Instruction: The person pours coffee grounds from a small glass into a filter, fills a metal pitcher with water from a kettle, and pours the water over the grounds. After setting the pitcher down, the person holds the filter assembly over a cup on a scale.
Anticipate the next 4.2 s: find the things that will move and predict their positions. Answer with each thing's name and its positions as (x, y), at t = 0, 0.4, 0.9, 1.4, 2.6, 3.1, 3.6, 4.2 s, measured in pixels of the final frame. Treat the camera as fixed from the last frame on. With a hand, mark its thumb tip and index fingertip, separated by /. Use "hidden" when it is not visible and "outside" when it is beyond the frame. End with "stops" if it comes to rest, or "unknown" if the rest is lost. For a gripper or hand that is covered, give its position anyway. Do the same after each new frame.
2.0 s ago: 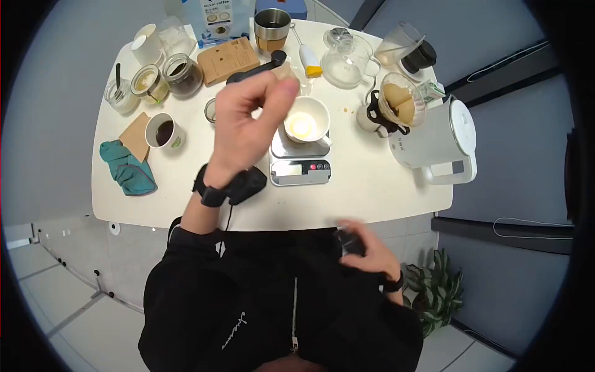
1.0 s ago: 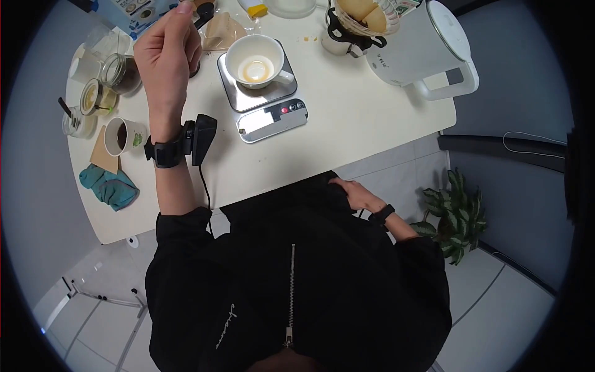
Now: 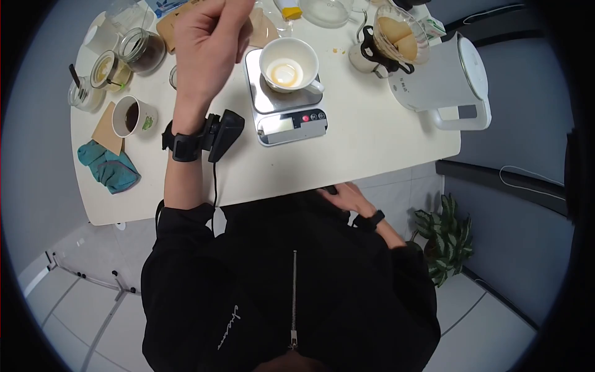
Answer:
left hand: outside/(238, 31) outside/(236, 28) outside/(235, 26) outside/(221, 23) outside/(232, 28) stops
right hand: (320, 191)/(324, 176) (319, 191)/(323, 172) (327, 187)/(327, 178) (328, 183)/(332, 190) (335, 208)/(329, 185) (335, 204)/(333, 188) (338, 196)/(336, 187) (346, 196)/(351, 192)

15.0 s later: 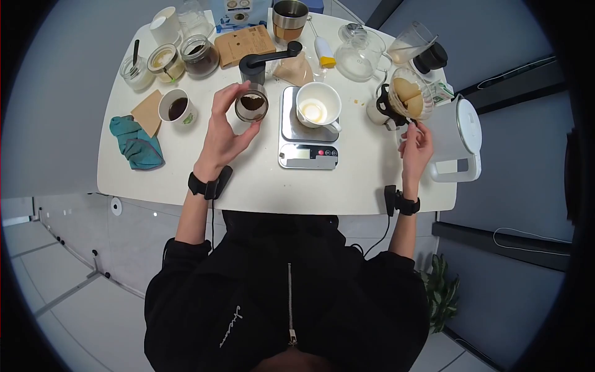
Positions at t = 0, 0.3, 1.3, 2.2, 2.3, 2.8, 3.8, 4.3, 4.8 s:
small clear glass: (251, 104) (247, 104) (235, 87) (262, 70) (263, 71) (366, 141) (351, 86) (338, 87) (334, 78)
glass dripper with paper filter: (406, 97) (405, 97) (332, 96) (329, 94) (321, 87) (321, 87) (319, 89) stops
left hand: (256, 117)/(239, 81) (251, 117)/(232, 76) (247, 103)/(211, 56) (268, 92)/(228, 30) (269, 93)/(227, 29) (358, 177)/(361, 74) (313, 125)/(318, 30) (312, 123)/(314, 29) (308, 122)/(313, 30)
right hand: (413, 125)/(415, 122) (415, 120)/(406, 119) (353, 123)/(346, 126) (355, 120)/(352, 114) (370, 124)/(373, 111) (343, 170)/(376, 117) (371, 96)/(348, 62) (353, 102)/(331, 65) (337, 91)/(330, 52)

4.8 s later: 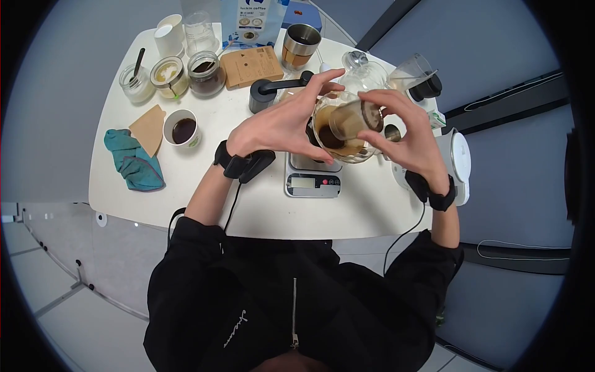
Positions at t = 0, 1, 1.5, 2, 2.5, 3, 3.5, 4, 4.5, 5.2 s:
small clear glass: (355, 120) (354, 124) (355, 125) (347, 126) (344, 102) (238, 109) (245, 154) (229, 138) (229, 132) (229, 118)
metal gooseneck pitcher: (390, 136) (390, 136) (390, 136) (390, 136) (390, 136) (390, 136) (386, 139) (390, 157) (383, 158) (380, 152)
left hand: (329, 162)/(343, 72) (356, 151)/(359, 83) (359, 148)/(359, 83) (359, 148)/(357, 79) (352, 126)/(343, 65) (226, 98)/(251, 96) (238, 137)/(258, 148) (222, 122)/(242, 133) (219, 118)/(236, 122) (225, 117)/(236, 118)
right hand: (361, 137)/(360, 99) (355, 143)/(373, 88) (375, 150)/(403, 103) (350, 161)/(371, 108) (426, 164)/(437, 143) (399, 172)/(408, 159) (389, 153)/(392, 151) (381, 170)/(376, 179) (381, 169)/(373, 178) (376, 173)/(375, 170)

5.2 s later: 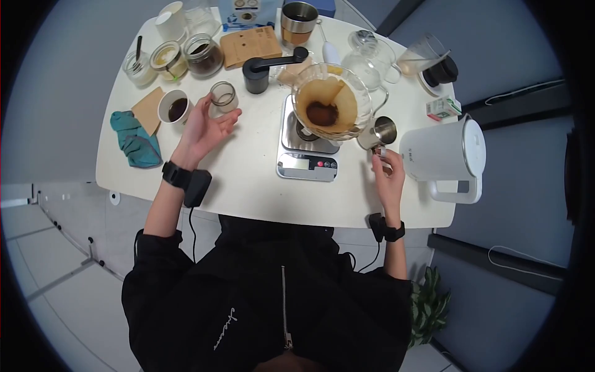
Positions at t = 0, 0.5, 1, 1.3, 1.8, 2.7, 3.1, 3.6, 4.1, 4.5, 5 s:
metal gooseneck pitcher: (377, 133) (384, 132) (382, 132) (382, 141) (390, 154) (373, 171) (372, 173) (371, 175) (369, 174) (370, 175) (370, 170)
white electric kettle: (444, 152) (444, 152) (446, 159) (445, 180) (443, 209) (419, 222) (419, 222) (419, 219) (418, 216) stops
left hand: (214, 95)/(227, 96) (322, 201)/(332, 167) (395, 153)/(389, 160) (381, 160)/(382, 174) (379, 180)/(374, 195) (370, 189)/(356, 204) (369, 190)/(354, 204) (370, 192)/(357, 206) (368, 192)/(354, 205) (369, 193)/(356, 207) (371, 188)/(362, 202)
right hand: (377, 158)/(376, 155) (465, 193)/(489, 211) (465, 192)/(451, 199) (465, 224)/(451, 224) (466, 262)/(468, 238) (442, 233)/(451, 230) (441, 230)/(450, 225) (440, 223)/(452, 218) (440, 217)/(452, 213) (441, 219)/(452, 211) (456, 222)/(457, 217)

